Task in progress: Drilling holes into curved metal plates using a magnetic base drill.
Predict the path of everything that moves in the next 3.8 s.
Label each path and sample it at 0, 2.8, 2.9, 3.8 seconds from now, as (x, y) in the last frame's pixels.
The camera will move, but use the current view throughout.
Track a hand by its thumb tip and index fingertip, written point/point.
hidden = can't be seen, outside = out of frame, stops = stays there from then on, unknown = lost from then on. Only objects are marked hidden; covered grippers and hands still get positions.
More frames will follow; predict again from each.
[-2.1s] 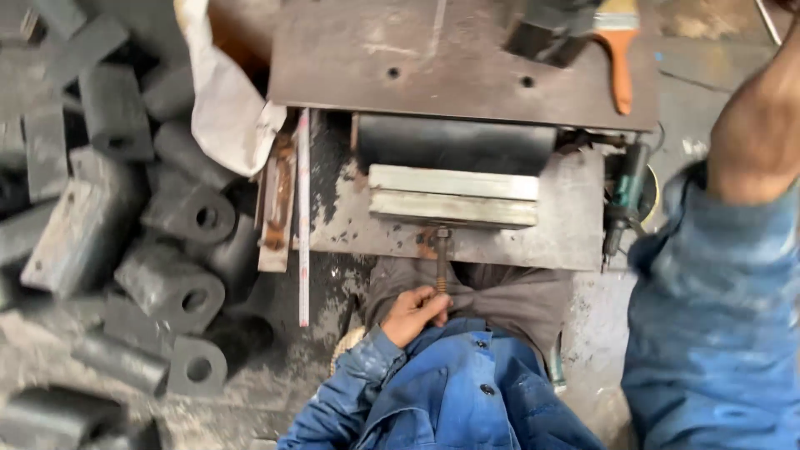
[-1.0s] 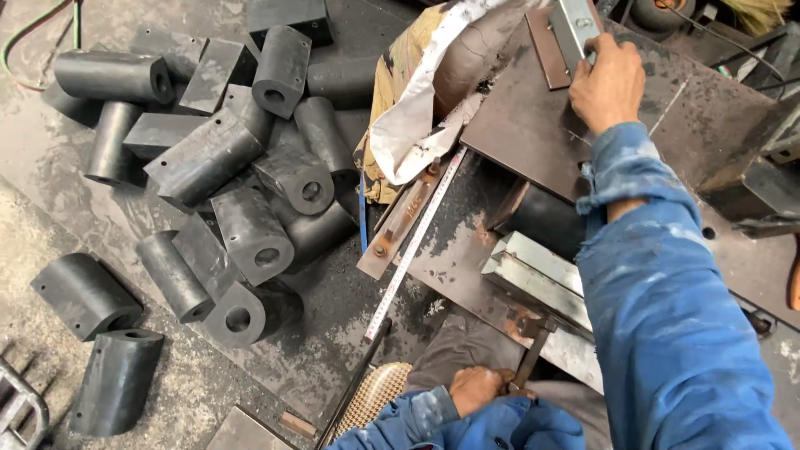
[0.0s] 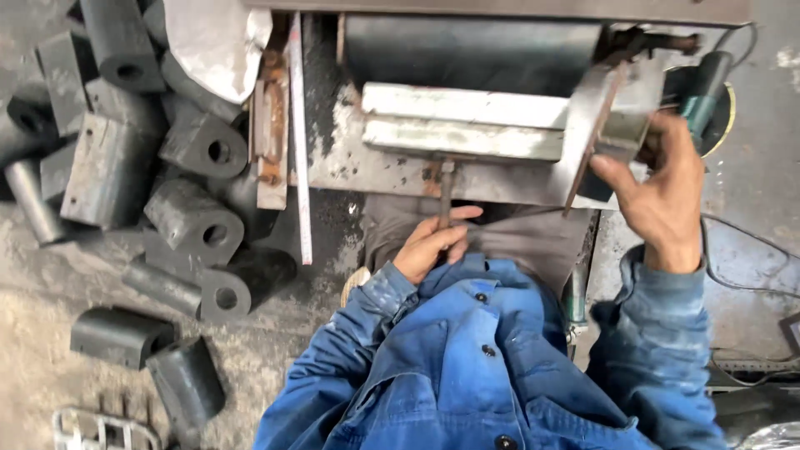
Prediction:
left hand: (460, 230)/(477, 217) (448, 251)/(445, 248) (456, 249)/(445, 247) (454, 239)/(462, 237)

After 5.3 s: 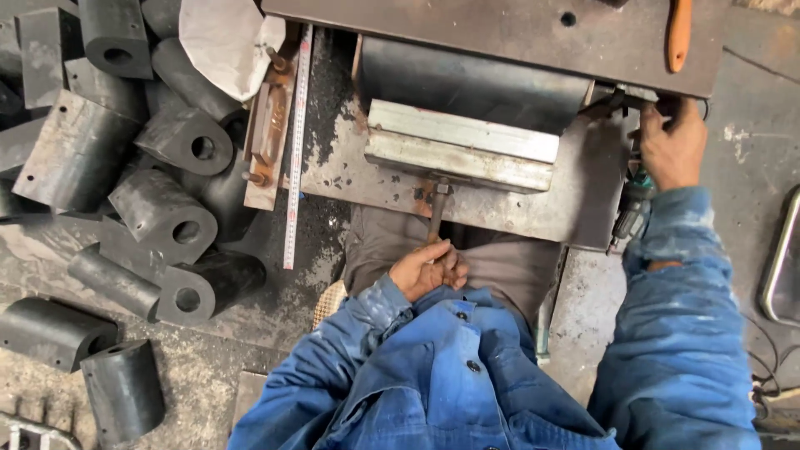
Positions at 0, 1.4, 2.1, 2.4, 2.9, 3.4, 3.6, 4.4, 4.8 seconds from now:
long threaded clamp bolt: (436, 217) (422, 226) (432, 221) (431, 222) (432, 224) (447, 216) (445, 232) (430, 188) (438, 182)
short dark clamp screw: (640, 103) (624, 101) (624, 102) (622, 107) (627, 103) stops
left hand: (444, 243)/(448, 260) (439, 248)/(457, 246) (447, 247)/(463, 244) (443, 237)/(447, 236) (450, 243)/(459, 245) (448, 238)/(444, 235) (389, 235)/(386, 227) (450, 201)/(439, 182) (448, 198)/(440, 182)
right hand: (651, 113)/(661, 95) (636, 111)/(646, 102) (639, 105)/(647, 101) (644, 113)/(648, 106) (643, 113)/(647, 109) (637, 136)/(668, 119) (582, 198)/(612, 176) (607, 100)/(622, 82) (637, 162)/(647, 158)

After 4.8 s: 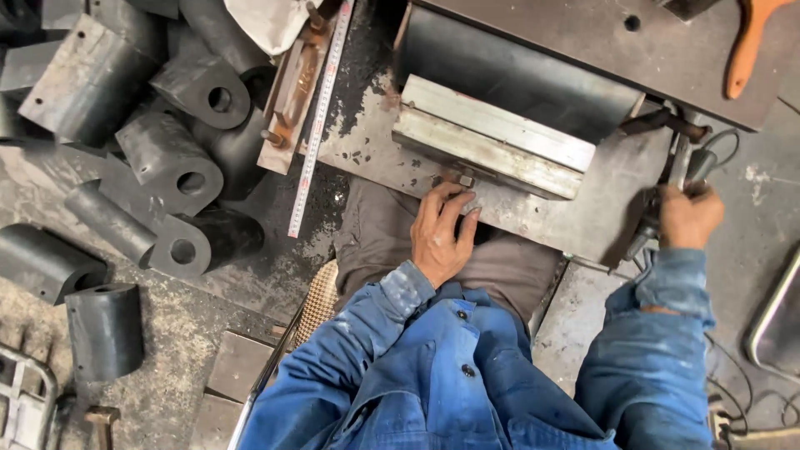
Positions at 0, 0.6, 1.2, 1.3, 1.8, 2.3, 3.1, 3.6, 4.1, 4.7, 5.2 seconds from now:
long threaded clamp bolt: (462, 190) (460, 214) (487, 186) (476, 198) (483, 205) (494, 201) (471, 208) (464, 209) (431, 224) (444, 234) (450, 226)
open-ended wrench: (676, 175) (663, 306) (485, 239) (481, 247) (576, 277) (573, 274) (547, 288) (532, 285) (475, 266) (534, 312) (480, 311)
left hand: (474, 210)/(467, 193) (432, 199)/(449, 185) (419, 207)/(472, 218) (417, 207)/(471, 216) (421, 208)/(480, 217) (421, 207)/(480, 215) (419, 208)/(475, 219) (412, 211)/(473, 226) (410, 210)/(464, 218) (411, 215)/(470, 222) (409, 214)/(470, 227)
right hand: (668, 187)/(678, 184) (709, 304)/(672, 296) (448, 245)/(430, 239) (444, 256)/(439, 242) (519, 268)/(523, 256) (487, 260)/(502, 265) (492, 278)/(489, 258) (489, 278)/(479, 253) (453, 271)/(460, 259) (503, 315)/(473, 278) (438, 294)/(442, 274)

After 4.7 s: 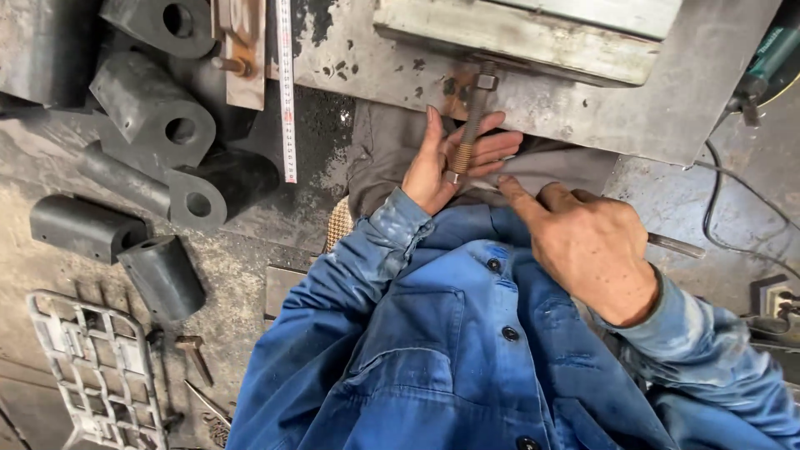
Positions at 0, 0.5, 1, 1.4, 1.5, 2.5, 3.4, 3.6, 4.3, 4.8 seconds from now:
long threaded clamp bolt: (470, 131) (471, 114) (473, 132) (478, 130) (479, 120) hidden hidden hidden hidden hidden
open-ended wrench: (581, 216) (514, 218) (512, 193) (649, 196) (735, 123) outside outside outside outside outside
left hand: (428, 109)/(502, 114) (425, 108)/(502, 120) (416, 109)/(486, 122) (438, 117)/(489, 126) (460, 121)/(487, 127) outside outside outside outside outside
right hand: (542, 222)/(506, 181) (463, 202)/(467, 177) (489, 196)/(505, 189) (622, 182)/(630, 165) (699, 140)/(710, 116) outside outside outside outside outside

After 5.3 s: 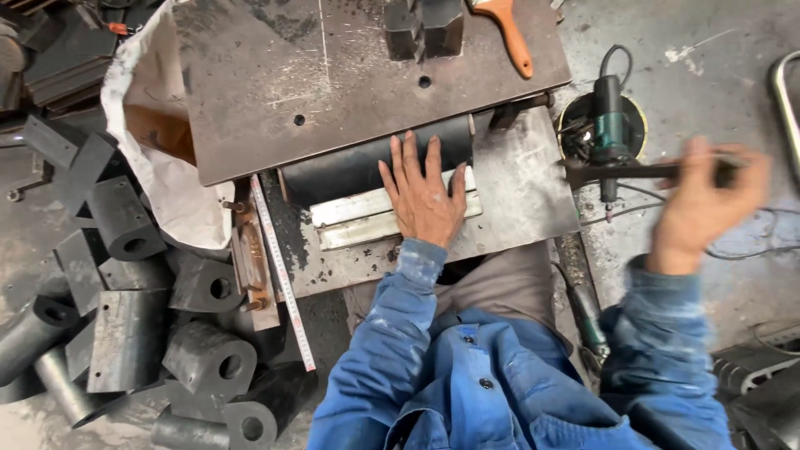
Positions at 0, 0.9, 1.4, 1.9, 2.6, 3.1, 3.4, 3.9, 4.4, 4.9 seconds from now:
open-ended wrench: (650, 171) (525, 192) stops
wooden-handled hammer: hidden hidden hidden (544, 229) (273, 143) (284, 122) (290, 145) (294, 129) (292, 118) (356, 111)
left hand: (463, 168)/(436, 141) (460, 166)/(439, 138) (459, 159)/(435, 131) (458, 300)/(485, 278) (338, 179)/(334, 180) (330, 173)/(331, 175) (309, 141)/(262, 122) (316, 118)/(256, 86) (309, 109)/(251, 77) (355, 120)/(325, 76)

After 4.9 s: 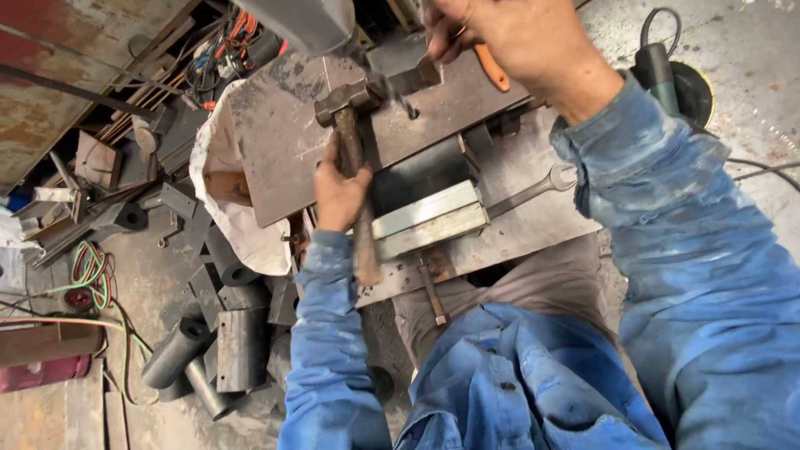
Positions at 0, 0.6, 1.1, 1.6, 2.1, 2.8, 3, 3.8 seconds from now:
wooden-handled hammer: (354, 162) (324, 167) (324, 170) (328, 172) (322, 177) (339, 190) (342, 191) (356, 47)
left hand: (353, 171)/(326, 139) (339, 168)/(295, 137) (338, 167)/(295, 136) (339, 167)/(291, 138) (332, 165)/(276, 144) (307, 144)/(275, 128) (311, 142)/(285, 125) (334, 53)/(292, 39)
right hand: outside/(435, 16) (465, 11)/(459, 3) (480, 80)/(472, 58) (481, 265)/(475, 248) (505, 346)/(499, 327) (487, 332)/(481, 319) (475, 296)/(468, 280) (628, 238)/(627, 221)

